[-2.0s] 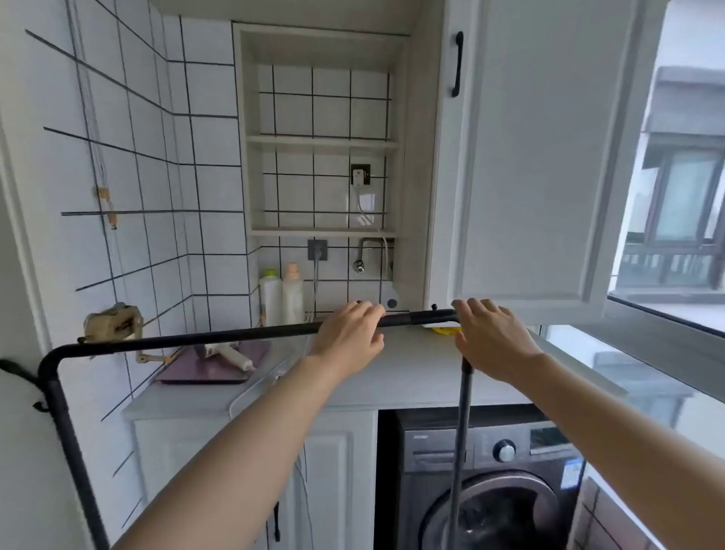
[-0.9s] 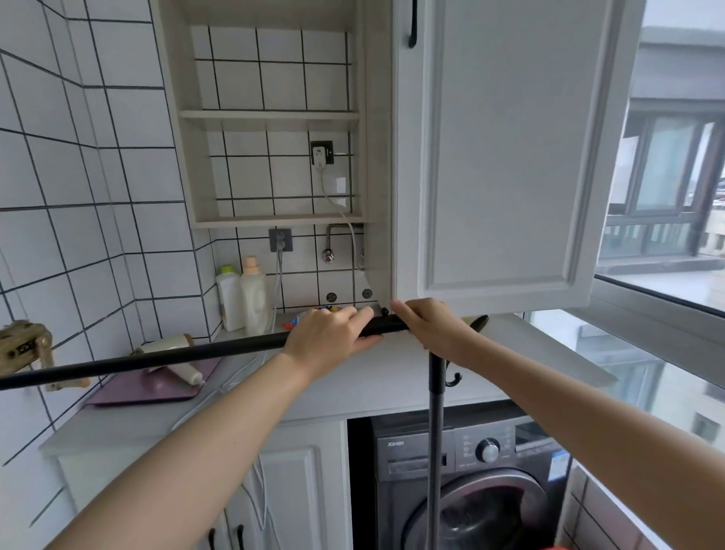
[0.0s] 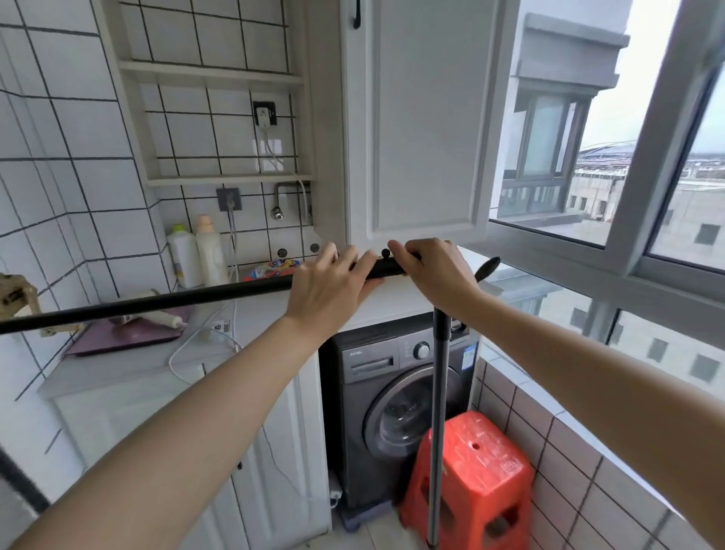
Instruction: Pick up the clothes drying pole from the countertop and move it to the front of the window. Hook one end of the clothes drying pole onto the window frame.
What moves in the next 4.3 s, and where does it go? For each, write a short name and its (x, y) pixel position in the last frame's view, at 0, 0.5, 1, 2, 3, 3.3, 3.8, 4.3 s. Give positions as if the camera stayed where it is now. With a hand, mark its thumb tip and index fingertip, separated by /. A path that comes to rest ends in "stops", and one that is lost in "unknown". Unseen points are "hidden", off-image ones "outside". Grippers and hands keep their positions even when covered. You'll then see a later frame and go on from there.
black metal clothes drying rack: (221, 293) (295, 344) (409, 426) hidden hidden hidden hidden hidden
left hand: (380, 271)/(363, 253) (507, 327)/(481, 282) outside unknown
right hand: (391, 241)/(418, 276) (522, 272)/(554, 330) outside unknown

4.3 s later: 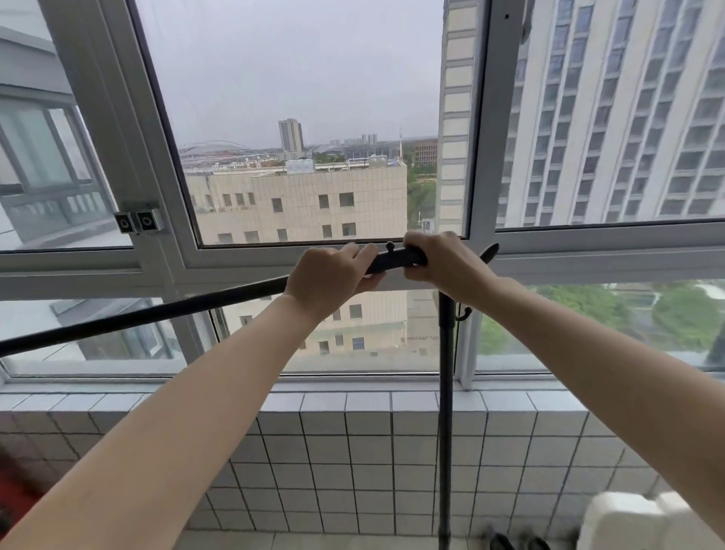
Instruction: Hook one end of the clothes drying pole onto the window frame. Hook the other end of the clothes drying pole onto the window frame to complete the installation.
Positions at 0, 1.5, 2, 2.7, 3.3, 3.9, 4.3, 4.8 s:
black metal clothes drying rack: (227, 297) (315, 291) (296, 292) (269, 296) (256, 299) (301, 270) (310, 266) (302, 265)
left hand: (382, 261)/(357, 255) (414, 278)/(400, 264) (189, 322)/(195, 306) (37, 394)/(3, 340) (51, 377)/outside (140, 313)/(88, 293) (160, 299)/(109, 282) (157, 292)/(110, 282)
right hand: (408, 269)/(410, 262) (475, 270)/(472, 224) (282, 303)/(280, 274) (72, 362)/(71, 324) (74, 341)/(80, 320) (157, 287)/(151, 270) (175, 278)/(168, 264) (177, 271)/(167, 263)

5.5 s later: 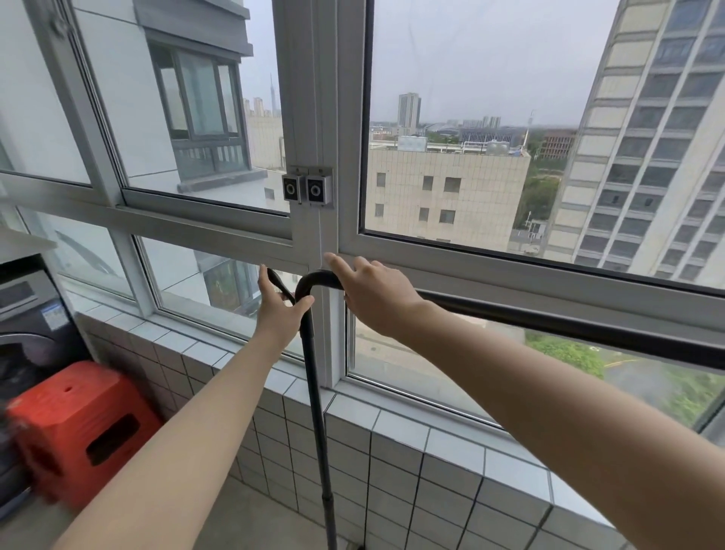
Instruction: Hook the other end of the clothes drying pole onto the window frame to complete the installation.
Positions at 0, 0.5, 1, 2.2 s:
black metal clothes drying rack: (521, 318) (618, 347) (683, 368) (615, 327)
left hand: (311, 295)/(266, 265) (305, 332)/(277, 291) (571, 371)/(578, 324) (583, 328)/(583, 311)
right hand: (353, 286)/(333, 255) (417, 315)/(409, 297) outside outside

